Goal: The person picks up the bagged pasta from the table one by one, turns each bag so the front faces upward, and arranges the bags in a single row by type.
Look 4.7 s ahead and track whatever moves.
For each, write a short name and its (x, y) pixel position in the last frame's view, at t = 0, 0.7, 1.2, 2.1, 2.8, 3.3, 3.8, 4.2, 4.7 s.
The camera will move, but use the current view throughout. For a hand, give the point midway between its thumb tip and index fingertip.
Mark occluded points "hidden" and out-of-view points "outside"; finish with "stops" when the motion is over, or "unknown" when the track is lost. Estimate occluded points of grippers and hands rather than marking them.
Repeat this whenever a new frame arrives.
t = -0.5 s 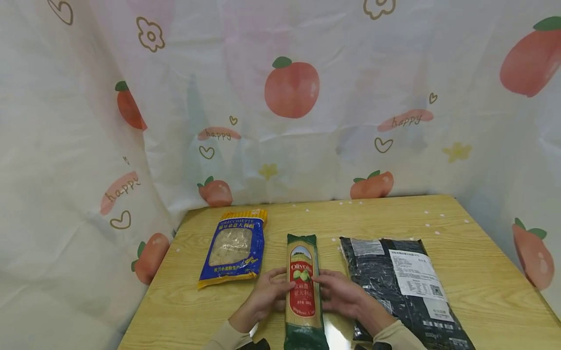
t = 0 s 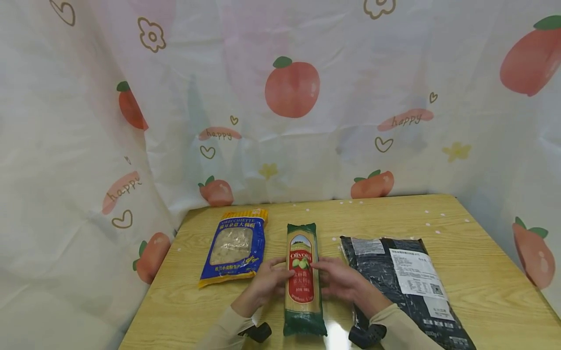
green spaghetti packet with red label: (302, 277) (300, 263) (297, 256) (297, 249) stops
left hand: (300, 264) (298, 250) (300, 243) (302, 238) (304, 236) (302, 235) (300, 235) (297, 236) (295, 235)
right hand: (318, 261) (317, 248) (314, 242) (312, 236) (315, 234) (309, 234) (314, 232) (324, 229) (343, 227)

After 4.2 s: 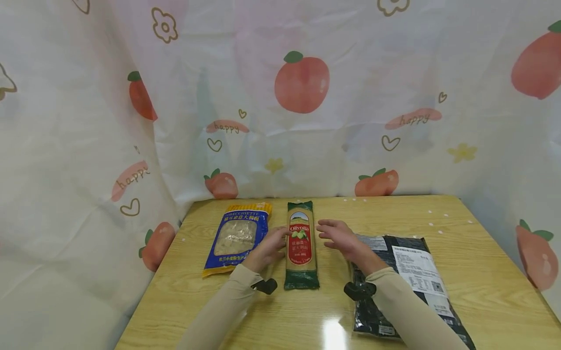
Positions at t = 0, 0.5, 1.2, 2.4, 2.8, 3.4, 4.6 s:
left hand: (301, 231) (298, 229) (321, 246) (357, 272) (363, 273) (367, 277) (368, 274)
right hand: (328, 225) (347, 223) (393, 237) (452, 272) unknown

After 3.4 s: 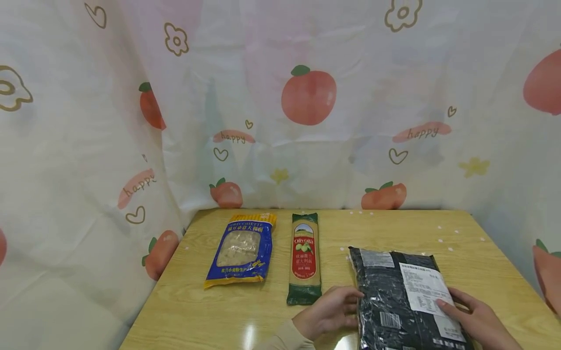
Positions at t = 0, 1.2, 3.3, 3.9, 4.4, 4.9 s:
large black pasta bag: (405, 299) (402, 302) (395, 298) (392, 294) stops
left hand: (373, 293) (374, 291) (366, 281) (370, 279) (376, 274) (380, 272)
right hand: (451, 296) (447, 295) (438, 291) (431, 287) (408, 269) (388, 250)

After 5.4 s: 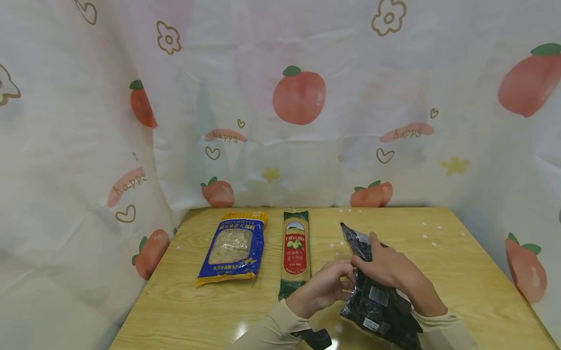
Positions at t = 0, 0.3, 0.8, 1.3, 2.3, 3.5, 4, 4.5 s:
large black pasta bag: (380, 284) (378, 284) (382, 285) (382, 286) (390, 278) (412, 275) (412, 281) (417, 286)
left hand: (364, 274) (370, 271) (365, 274) (363, 270) (373, 274) (382, 277) (375, 274) (377, 276)
right hand: (371, 242) (374, 243) (378, 242) (379, 241) (408, 237) unknown

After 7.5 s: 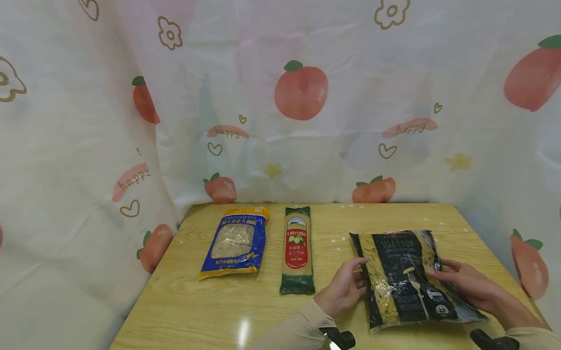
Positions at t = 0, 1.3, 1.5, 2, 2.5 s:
large black pasta bag: (408, 276) (382, 245) (382, 246) (380, 245) hidden
left hand: (376, 259) (356, 225) (354, 226) (360, 237) unknown
right hand: (441, 262) (419, 235) (420, 233) (404, 227) unknown

